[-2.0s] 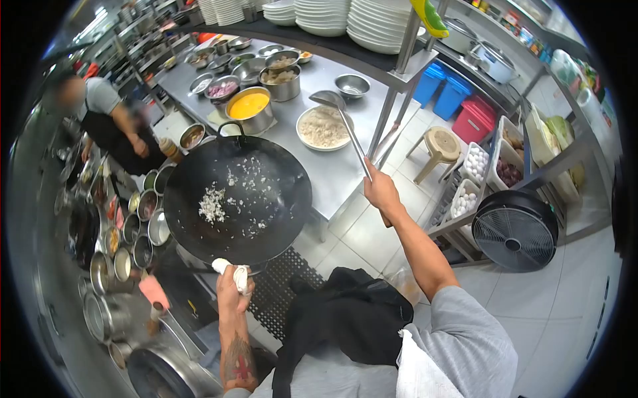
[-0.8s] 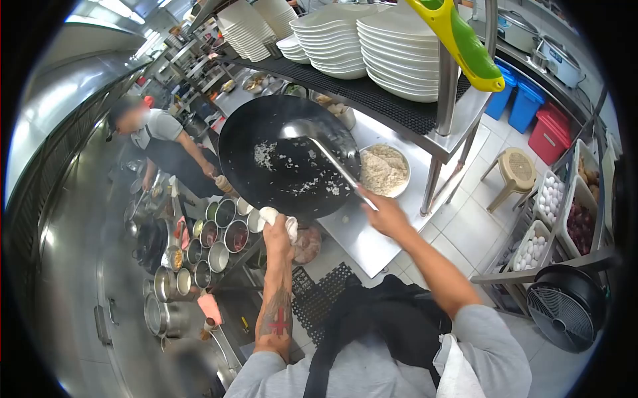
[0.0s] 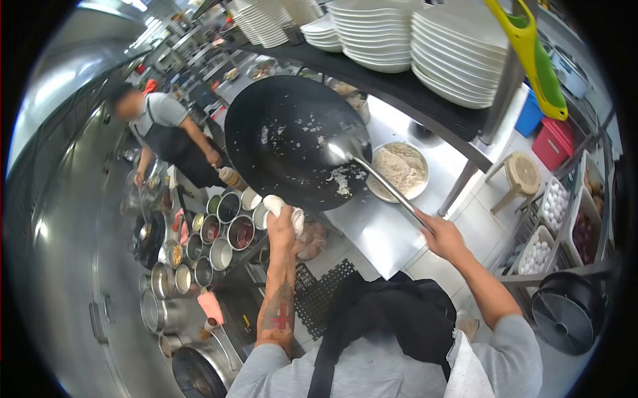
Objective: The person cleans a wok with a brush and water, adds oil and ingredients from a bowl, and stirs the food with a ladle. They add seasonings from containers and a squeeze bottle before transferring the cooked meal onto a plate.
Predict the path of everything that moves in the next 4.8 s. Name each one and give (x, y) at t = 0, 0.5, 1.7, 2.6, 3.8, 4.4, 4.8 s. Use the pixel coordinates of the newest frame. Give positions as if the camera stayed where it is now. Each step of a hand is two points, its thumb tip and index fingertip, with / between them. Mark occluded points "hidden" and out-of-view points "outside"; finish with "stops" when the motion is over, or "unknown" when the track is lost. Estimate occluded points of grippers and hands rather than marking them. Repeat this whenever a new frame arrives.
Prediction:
black wok: (297, 142) (305, 132) (282, 299) (247, 357) (183, 385) (183, 385) (190, 386)
long steel ladle: (387, 185) (398, 164) (399, 226) (391, 260) (143, 343) (145, 324) (145, 355)
white cloth: (285, 213) (300, 197) (301, 360) outside (200, 391) (212, 392) (202, 383)
left hand: (288, 206)/(288, 207) (302, 188)/(303, 190) (301, 352)/(307, 355) outside (198, 392)/(197, 387) (208, 396)/(209, 386) (199, 382)/(199, 380)
right hand: (424, 230)/(416, 209) (429, 215)/(420, 193) (432, 254)/(424, 234) (398, 298)/(401, 275) (150, 349)/(152, 350) (147, 322)/(151, 323) (144, 344)/(147, 348)

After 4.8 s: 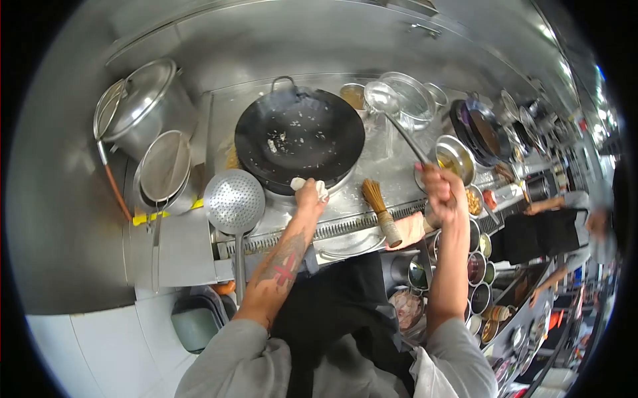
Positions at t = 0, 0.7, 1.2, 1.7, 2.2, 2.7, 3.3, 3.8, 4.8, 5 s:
long steel ladle: (410, 142) (441, 118) (441, 124) (406, 185) (438, 124) (445, 128) (400, 190) (290, 150) (272, 189) (258, 156)
white cloth: (310, 187) (281, 259) (284, 270) (274, 256) (273, 256) (277, 263) stops
bamboo wok brush: (381, 212) (381, 212) (381, 212) (381, 212) (381, 212) (381, 212) (381, 212) (395, 195) (313, 134) (342, 162)
left hand: (312, 178)/(314, 180) (292, 247)/(293, 247) (292, 261)/(294, 258) (280, 254)/(270, 261) (288, 249)/(264, 257) (343, 200)/(330, 194) (381, 213)/(381, 213) (272, 197)/(263, 186) (246, 208)/(245, 213) (207, 166)/(204, 161)
right hand: (435, 169)/(423, 166) (448, 153)/(441, 149) (444, 130)/(440, 132) (440, 208)/(430, 209) (445, 157)/(443, 155) (450, 135)/(445, 135) (407, 212)/(397, 215) (397, 199)/(397, 192) (326, 155)/(326, 149) (358, 164)/(362, 159)

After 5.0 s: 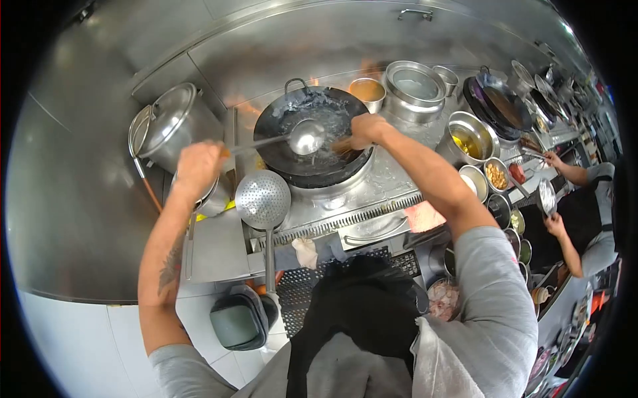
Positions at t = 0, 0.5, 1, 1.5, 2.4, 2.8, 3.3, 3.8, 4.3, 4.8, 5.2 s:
long steel ladle: (262, 143) (287, 150) (276, 147) (251, 144) (247, 151) (397, 203) (420, 189) stops
white cloth: (305, 252) (305, 252) (305, 252) (305, 252) (305, 252) (305, 252) (305, 252) (308, 251) (294, 252) (326, 186) (326, 178)
bamboo wok brush: (347, 144) (392, 56) (405, 120) (418, 78) (409, 106) (463, 183) (452, 227) (397, 136) (324, 151) (289, 120) (290, 144)
left hand: (224, 158)/(222, 155) (271, 191)/(261, 197) (263, 218)/(255, 226) (238, 209)/(231, 216) (253, 220)/(247, 229) (405, 254)/(403, 263) (434, 233)/(428, 239) (312, 240)/(294, 249) (282, 239)/(292, 236) (315, 174)/(329, 175) (324, 167)/(329, 169)
right hand: (360, 143)/(365, 140) (411, 82)/(414, 58) (408, 128)/(409, 108) (449, 125)/(439, 96) (449, 151)/(441, 125) (461, 208)/(467, 193) (450, 253)/(461, 229) (394, 177)/(406, 151) (357, 148)/(341, 136) (299, 130)/(306, 128) (303, 145)/(304, 141)

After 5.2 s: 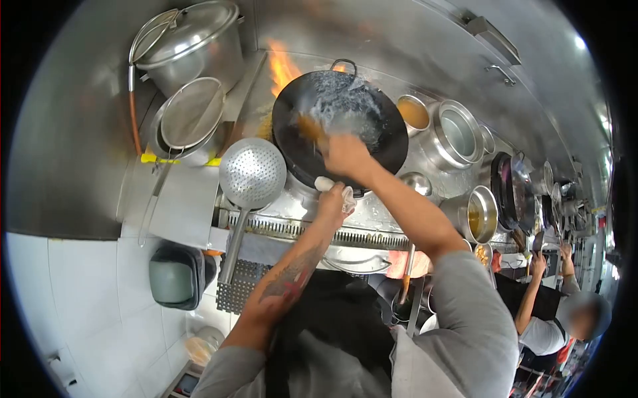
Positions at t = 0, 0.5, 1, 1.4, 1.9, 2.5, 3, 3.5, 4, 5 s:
black wok: (339, 127) (333, 127) (320, 129) (336, 133) (337, 140) (342, 130) (342, 128) (342, 128) (342, 128) (322, 136)
long steel ladle: (412, 247) (412, 247) (412, 247) (412, 247) (412, 247) (417, 230) (474, 178) (475, 172) (447, 215) (445, 227)
white cloth: (337, 193) (316, 179) (264, 163) (281, 167) (281, 188) (338, 191) (314, 244) (280, 271) (327, 253) (272, 185)
bamboo wok brush: (316, 134) (361, 118) (393, 188) (365, 196) (329, 215) (393, 236) stops
left hand: (342, 182)/(345, 186) (321, 175)/(320, 177) (277, 159)/(276, 164) (294, 169)/(288, 169) (291, 205)/(280, 182) (341, 180)/(344, 184) (316, 237)/(323, 234) (280, 269)/(290, 256) (327, 242)/(341, 239) (287, 177)/(287, 182)
right hand: (332, 147)/(334, 142) (355, 142)/(357, 136) (406, 220)/(404, 212) (393, 253)/(398, 230) (358, 260)/(361, 239) (405, 275)/(410, 270) (465, 210)/(463, 212) (480, 190)/(477, 190) (462, 270)/(455, 268) (429, 303)/(427, 301)

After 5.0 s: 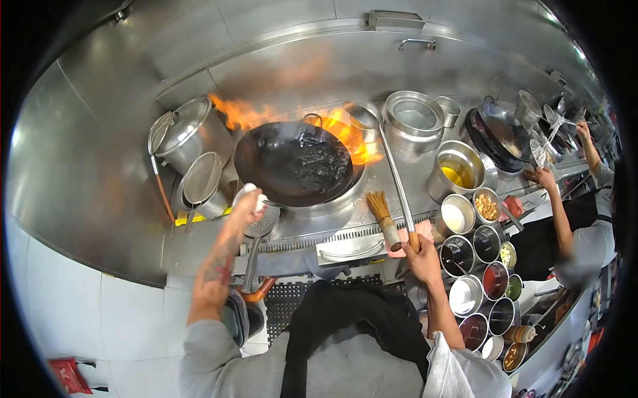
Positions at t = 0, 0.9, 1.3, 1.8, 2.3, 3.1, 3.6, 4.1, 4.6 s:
black wok: (293, 164) (278, 167) (309, 156) (316, 156) (316, 156) (316, 156) (310, 159) (307, 158) (305, 156)
long steel ladle: (395, 177) (394, 230) (413, 240) (417, 252) (411, 243) (391, 214) stops
white cloth: (252, 196) (222, 177) (299, 196) (311, 194) (283, 227) (285, 248) (286, 260) stops
bamboo wok brush: (384, 220) (384, 220) (384, 220) (384, 220) (384, 220) (377, 199) (329, 130) (326, 108) (320, 107)
left hand: (261, 189)/(263, 193) (229, 174)/(230, 179) (297, 184)/(302, 187) (317, 190)/(321, 196) (285, 213)/(289, 218) (293, 236)/(275, 230) (328, 181)/(322, 187) stops
right hand: (405, 244)/(406, 245) (415, 277)/(419, 272) (411, 280)/(417, 274) (408, 297)/(414, 291) (408, 285)/(410, 277) (380, 210)/(388, 196) (326, 136)/(329, 132) (324, 126)/(329, 124) (319, 128)/(325, 129)

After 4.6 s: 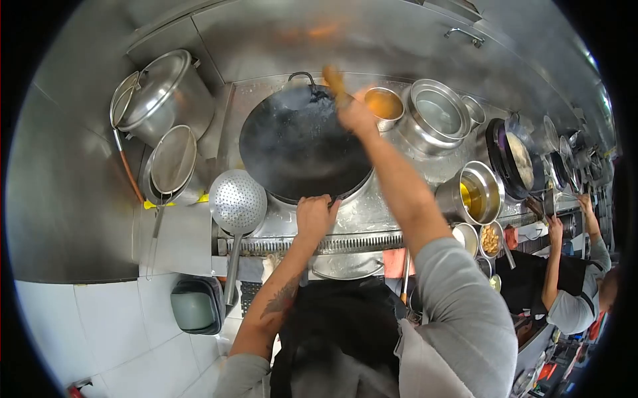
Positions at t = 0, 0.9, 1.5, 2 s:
long steel ladle: (407, 259) (407, 259) (447, 195) (450, 126)
bamboo wok brush: (338, 88) (387, 236) (390, 244) (390, 244)
left hand: (339, 203)/(328, 206) (335, 210)/(328, 205) (335, 220)/(328, 209) (336, 221)/(329, 208)
right hand: (335, 119)/(340, 120) (385, 260)/(395, 248) (424, 230)/(423, 238) (448, 123)/(456, 124)

